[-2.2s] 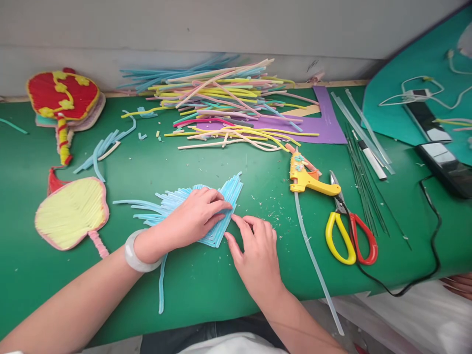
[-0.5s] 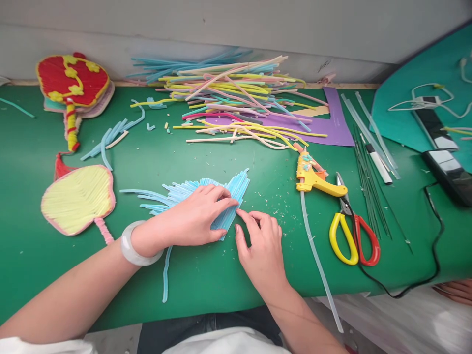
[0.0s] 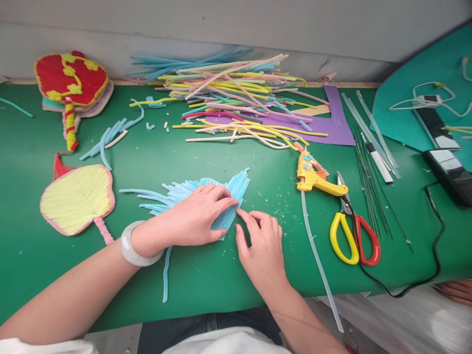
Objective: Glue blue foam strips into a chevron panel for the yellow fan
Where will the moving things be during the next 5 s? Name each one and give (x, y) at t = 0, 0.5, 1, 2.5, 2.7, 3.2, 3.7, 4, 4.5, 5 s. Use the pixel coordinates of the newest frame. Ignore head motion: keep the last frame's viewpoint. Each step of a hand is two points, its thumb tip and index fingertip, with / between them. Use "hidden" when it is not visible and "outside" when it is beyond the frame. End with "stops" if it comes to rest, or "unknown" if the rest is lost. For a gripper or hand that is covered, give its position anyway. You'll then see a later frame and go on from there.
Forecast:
short light blue strip: (165, 272) (165, 272) (165, 272) (165, 272) (165, 272) (165, 272) (165, 272) (165, 272) (172, 269) (217, 278)
left hand: (224, 229)/(239, 205) (224, 235)/(239, 206) (224, 234)/(239, 206) (223, 236)/(238, 206) (223, 237)/(238, 205) (230, 223)/(237, 206) (219, 196)/(225, 191) (158, 215)/(150, 224) (164, 279)/(166, 281) (203, 291)/(208, 291)
right hand: (241, 226)/(238, 212) (241, 225)/(238, 211) (242, 225)/(238, 211) (241, 225)/(239, 210) (241, 225)/(241, 210) (255, 224)/(246, 216) (267, 230)/(259, 244) (260, 231)/(255, 240) (226, 269)/(218, 267) (225, 274)/(221, 275)

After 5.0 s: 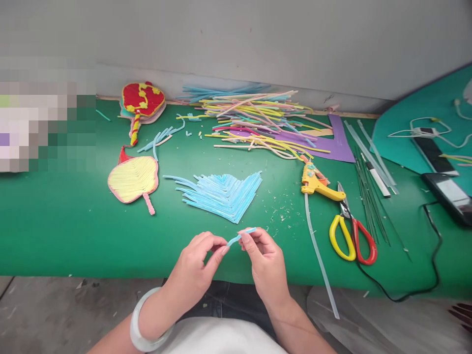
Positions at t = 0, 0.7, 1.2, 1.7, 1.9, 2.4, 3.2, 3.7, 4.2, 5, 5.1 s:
short light blue strip: (235, 240) (237, 245) (240, 244) (236, 252) (236, 251) (239, 246) (250, 247) (256, 239) (254, 240) (248, 236) (249, 237)
left hand: (224, 246)/(226, 249) (224, 250)/(221, 263) (232, 251)/(230, 261) (231, 257)/(227, 271) (232, 256)/(231, 269) (234, 249)/(232, 259) (234, 252)/(237, 261) (233, 248)/(233, 257) (243, 246)/(235, 260) (231, 242)/(228, 256) (231, 243)/(228, 257)
right hand: (242, 234)/(237, 238) (249, 231)/(249, 238) (231, 249)/(230, 252) (241, 240)/(242, 245) (242, 238)/(241, 243) (241, 247)/(239, 250) (260, 240)/(260, 244) (276, 227)/(274, 232) (272, 228)/(270, 232) (270, 223)/(268, 226) (272, 224)/(269, 227)

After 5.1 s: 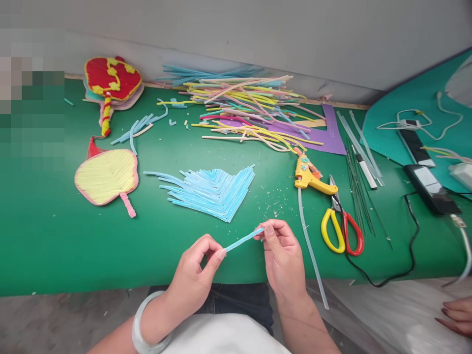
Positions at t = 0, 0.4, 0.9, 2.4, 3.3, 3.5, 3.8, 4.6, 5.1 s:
short light blue strip: (242, 240) (247, 243) (247, 228) (270, 211) (275, 206) stops
yellow hot glue gun: (307, 176) (307, 176) (307, 176) (343, 197) (278, 217) (278, 215) (277, 215) (276, 220) (276, 220)
left hand: (222, 247)/(219, 261) (223, 254)/(224, 266) (231, 241)/(229, 252) (259, 228)/(259, 229) (234, 204)/(248, 194) (234, 205)/(246, 193) (234, 204)/(245, 192) (234, 203)/(245, 191) (232, 199)/(246, 191)
right hand: (267, 224)/(263, 227) (267, 223)/(262, 228) (337, 188)/(335, 178) (330, 206)/(324, 198) (280, 215)/(260, 223) (278, 212)/(259, 222) (277, 213)/(259, 224) (274, 218)/(258, 230) (273, 219)/(259, 232)

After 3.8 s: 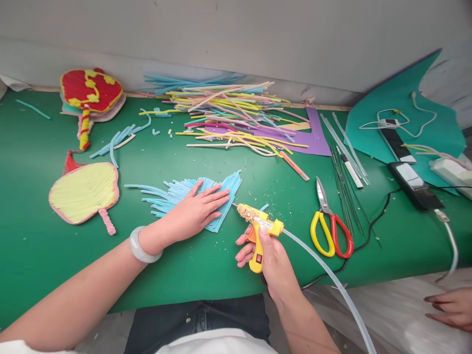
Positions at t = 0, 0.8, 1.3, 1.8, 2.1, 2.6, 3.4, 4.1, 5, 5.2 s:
yellow hot glue gun: (261, 225) (260, 230) (259, 230) (259, 234) (259, 234) (257, 237) (257, 240) (255, 242) (255, 246) (263, 230)
right hand: (261, 223)/(246, 234) (258, 228)/(245, 241) (257, 229)/(245, 242) (256, 232)/(246, 247) (255, 235)/(245, 250) (254, 238)/(244, 254) (252, 240)/(245, 257) (250, 244)/(245, 261) (251, 247)/(245, 267) (260, 231)/(251, 246)

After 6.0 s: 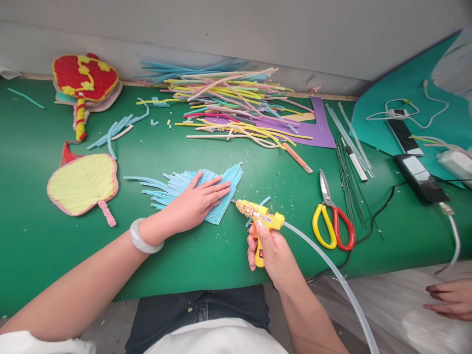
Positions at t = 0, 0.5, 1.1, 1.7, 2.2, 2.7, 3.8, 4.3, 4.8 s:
short light blue strip: (262, 203) (262, 203) (262, 203) (262, 203) (262, 203) (234, 218) (225, 207) stops
yellow hot glue gun: (262, 218) (263, 221) (290, 208) (332, 160) stops
left hand: (218, 201)/(233, 192) (218, 201)/(234, 192) (218, 201)/(234, 192) (218, 201)/(233, 192) (217, 201)/(233, 192) (209, 195)/(225, 187) (220, 220)/(212, 216) (218, 210)/(220, 213) (217, 210)/(220, 213)
right hand: (256, 218)/(250, 235) (257, 222)/(251, 239) (288, 210)/(273, 219) (332, 171)/(335, 158) (271, 203)/(267, 200) (253, 206)/(252, 213) (237, 195)/(240, 200) stops

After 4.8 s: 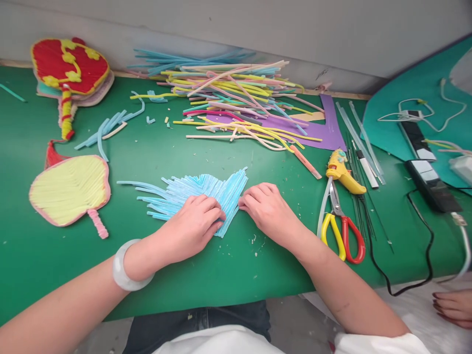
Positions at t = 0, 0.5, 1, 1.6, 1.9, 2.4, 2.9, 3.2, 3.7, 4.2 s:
short light blue strip: (231, 219) (234, 213) (235, 211) (235, 211) (235, 211) (235, 211) stops
left hand: (220, 221)/(223, 224) (227, 231)/(223, 222) (225, 230)/(223, 221) (224, 227)/(229, 214) (224, 228)/(229, 214) (223, 229)/(229, 214) (223, 229)/(229, 214) (224, 229)/(229, 214) (229, 236)/(228, 215) (214, 221)/(219, 231)
right hand: (241, 204)/(242, 208) (256, 194)/(253, 196) (251, 199)/(251, 201) (247, 200)/(248, 202) (247, 200)/(247, 201) (245, 199)/(246, 201) (244, 199)/(246, 201) (244, 198)/(246, 200) (248, 195)/(247, 198) (240, 209)/(237, 212)

